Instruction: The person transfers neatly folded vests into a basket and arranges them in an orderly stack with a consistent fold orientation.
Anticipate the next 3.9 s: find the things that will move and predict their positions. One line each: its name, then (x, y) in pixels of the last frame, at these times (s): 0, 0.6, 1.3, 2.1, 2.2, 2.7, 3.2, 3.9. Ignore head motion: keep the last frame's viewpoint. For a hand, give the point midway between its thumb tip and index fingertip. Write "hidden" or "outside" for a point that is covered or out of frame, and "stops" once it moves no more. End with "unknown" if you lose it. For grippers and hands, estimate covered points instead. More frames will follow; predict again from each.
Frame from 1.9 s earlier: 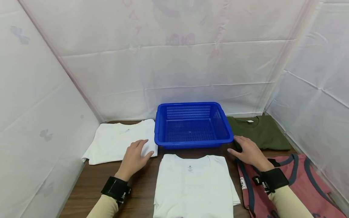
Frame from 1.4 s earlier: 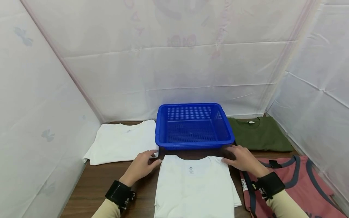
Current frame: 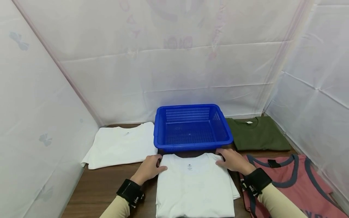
folded white shirt: (195, 185) (195, 183) (195, 183) (194, 179) (194, 178) (194, 176) (193, 167) (191, 150)
left hand: (159, 168) (160, 164) (159, 163) (159, 158) (158, 157) (156, 157) (158, 153) (158, 144)
right hand: (212, 161) (212, 159) (214, 158) (216, 153) (216, 151) (224, 151) (221, 152) (219, 137)

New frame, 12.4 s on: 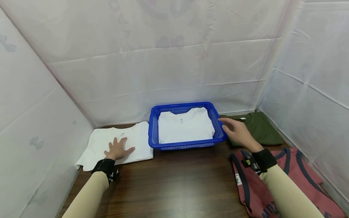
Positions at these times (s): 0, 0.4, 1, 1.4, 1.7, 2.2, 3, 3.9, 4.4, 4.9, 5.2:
folded white shirt: (117, 146) (117, 146) (116, 154) (115, 160) (114, 164) (115, 172) (116, 178) (121, 178) (122, 179) (132, 181) (139, 182)
left hand: (125, 144) (125, 145) (124, 153) (123, 159) (123, 163) (125, 170) (125, 177) (96, 161) (99, 165) (106, 166) (111, 167)
right hand: (218, 123) (220, 123) (221, 124) (220, 124) (220, 125) (220, 125) (221, 127) (228, 141) (221, 148) (214, 152) (212, 154)

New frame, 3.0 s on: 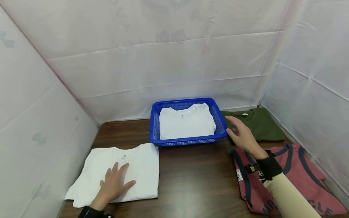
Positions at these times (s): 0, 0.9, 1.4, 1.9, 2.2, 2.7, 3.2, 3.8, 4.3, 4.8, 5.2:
folded white shirt: (118, 174) (123, 174) (124, 174) (133, 177) (140, 178) (151, 180) (163, 180) (178, 180) (191, 179) stops
left hand: (126, 173) (98, 157) (101, 162) (108, 162) (113, 164) (120, 164) (131, 164) (144, 162) (156, 159) (154, 152) (151, 161)
right hand: (223, 123) (229, 137) (222, 144) (215, 149) (213, 150) (212, 153) (209, 157) (211, 154) (214, 152) stops

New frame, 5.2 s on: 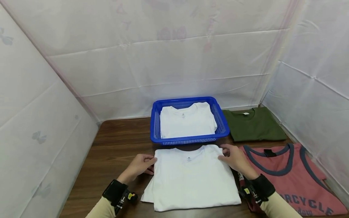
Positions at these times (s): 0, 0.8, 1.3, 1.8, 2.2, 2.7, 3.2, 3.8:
folded white shirt: (194, 177) (196, 176) (196, 176) (196, 176) (196, 177) (195, 176) (194, 173) (194, 162)
left hand: (152, 160) (161, 162) (160, 160) (158, 166) (157, 165) (157, 164) (154, 161) (151, 153)
right hand: (216, 152) (216, 150) (218, 150) (218, 156) (219, 156) (219, 156) (219, 155) (223, 145)

